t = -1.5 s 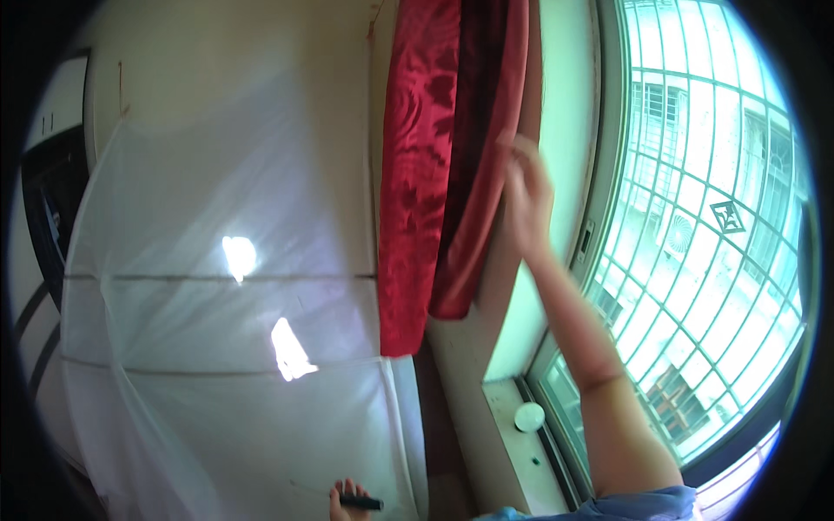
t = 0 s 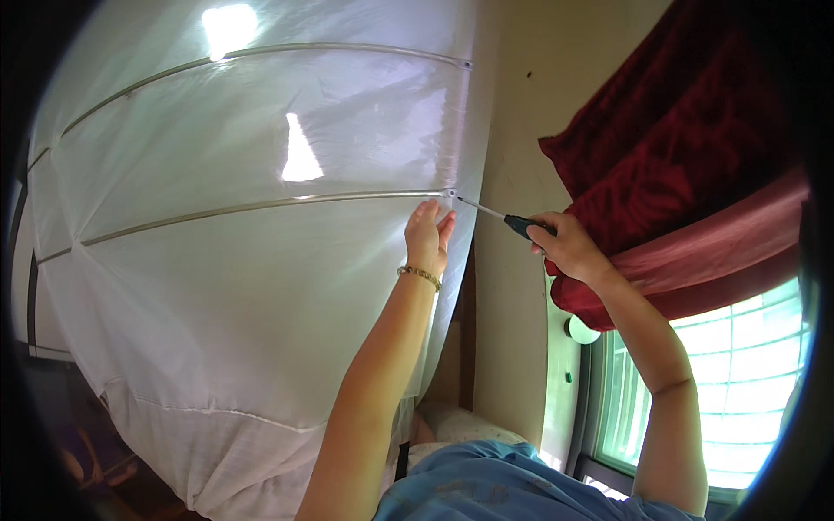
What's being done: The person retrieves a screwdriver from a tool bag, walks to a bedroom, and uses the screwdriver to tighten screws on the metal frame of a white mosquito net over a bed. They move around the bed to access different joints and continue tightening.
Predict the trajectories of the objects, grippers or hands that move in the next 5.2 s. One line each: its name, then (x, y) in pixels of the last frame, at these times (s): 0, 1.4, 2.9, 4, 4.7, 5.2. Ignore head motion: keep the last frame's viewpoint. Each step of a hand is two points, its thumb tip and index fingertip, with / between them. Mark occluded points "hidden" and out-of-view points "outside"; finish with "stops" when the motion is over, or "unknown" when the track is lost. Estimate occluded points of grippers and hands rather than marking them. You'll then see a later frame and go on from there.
green-handled screwdriver: (511, 221) (503, 217) (503, 213) (484, 204) (492, 205) (490, 208)
right hand: (531, 231)/(529, 237) (524, 224)/(527, 235) (516, 220)/(531, 226) (511, 220)/(517, 214) (521, 229)/(522, 224) (523, 233)/(517, 217)

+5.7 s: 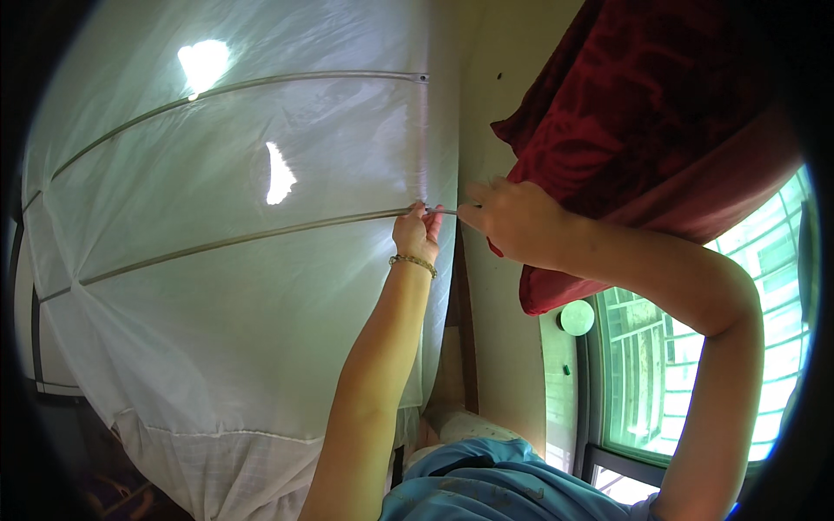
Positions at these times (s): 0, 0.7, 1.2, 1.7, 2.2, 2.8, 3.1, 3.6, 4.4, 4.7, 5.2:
green-handled screwdriver: (455, 212) (456, 212) (455, 215) (461, 213) (465, 216) (460, 214) (515, 239) (444, 200) (414, 201) (441, 180) (434, 207)
left hand: (420, 204)/(420, 203) (419, 202)/(421, 205) (423, 205)/(424, 205) (407, 196)/(418, 204) (406, 196)/(418, 203) (409, 195)/(419, 202) (429, 206)/(434, 208) (426, 211)/(432, 209) (425, 217)/(429, 213) (417, 219)/(422, 217) (410, 223)/(417, 225)
right hand: (493, 228)/(485, 214) (495, 227)/(484, 215) (491, 235)/(484, 223) (496, 227)/(491, 221) (493, 230)/(482, 221) (508, 240)/(496, 230) (549, 257)/(536, 233) (446, 229)/(461, 214) (433, 219)/(444, 203) (443, 220)/(456, 204) (441, 242)/(449, 229)

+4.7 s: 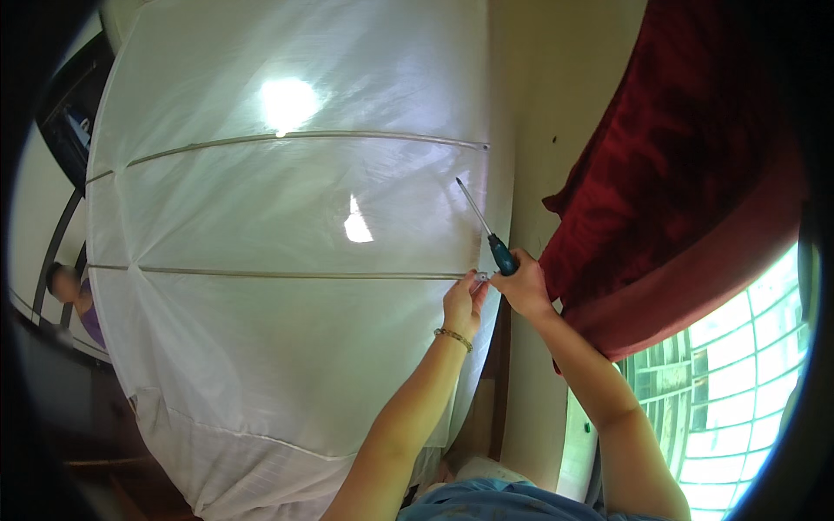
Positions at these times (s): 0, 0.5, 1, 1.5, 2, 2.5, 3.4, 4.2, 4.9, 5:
green-handled screwdriver: (494, 241) (486, 264) (473, 273) (538, 171) (533, 161) (533, 158) (506, 139) (505, 138) (504, 138) (533, 149)
left hand: (470, 273)/(474, 272) (463, 276)/(469, 278) (470, 280)/(478, 277) (469, 160)/(473, 164) (472, 142)/(478, 146) (471, 143)/(477, 145) (458, 140)/(464, 144) (463, 142)/(466, 144) stops
right hand: (492, 277)/(505, 263) (488, 296)/(497, 285) (483, 296)/(492, 285) (554, 183)/(561, 187) (554, 174)/(563, 180) (552, 159)/(561, 174) (539, 142)/(539, 140) (519, 148)/(520, 148) (527, 153)/(519, 142) (521, 149)/(516, 142)

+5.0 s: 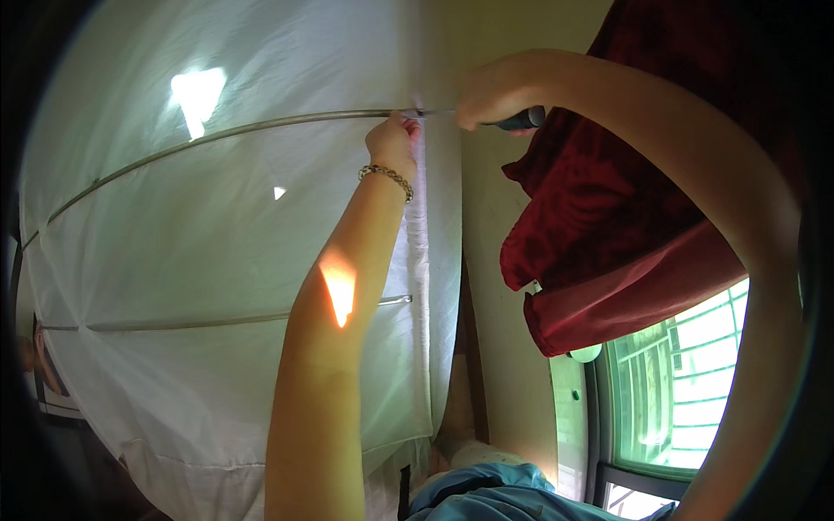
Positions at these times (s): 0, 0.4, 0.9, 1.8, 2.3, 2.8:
green-handled screwdriver: (493, 117) (440, 111) (492, 123) (461, 114) (491, 112) (453, 114)
left hand: (399, 110)/(404, 112) (399, 109)/(406, 112) (399, 107)/(408, 112) (406, 117)/(417, 123) (421, 108)/(440, 118) (407, 111)/(414, 116)
right hand: (479, 120)/(469, 110) (489, 124)/(495, 117) (491, 132)/(492, 137) (492, 133)/(494, 128) (521, 116)/(518, 108) (512, 136)/(505, 125)

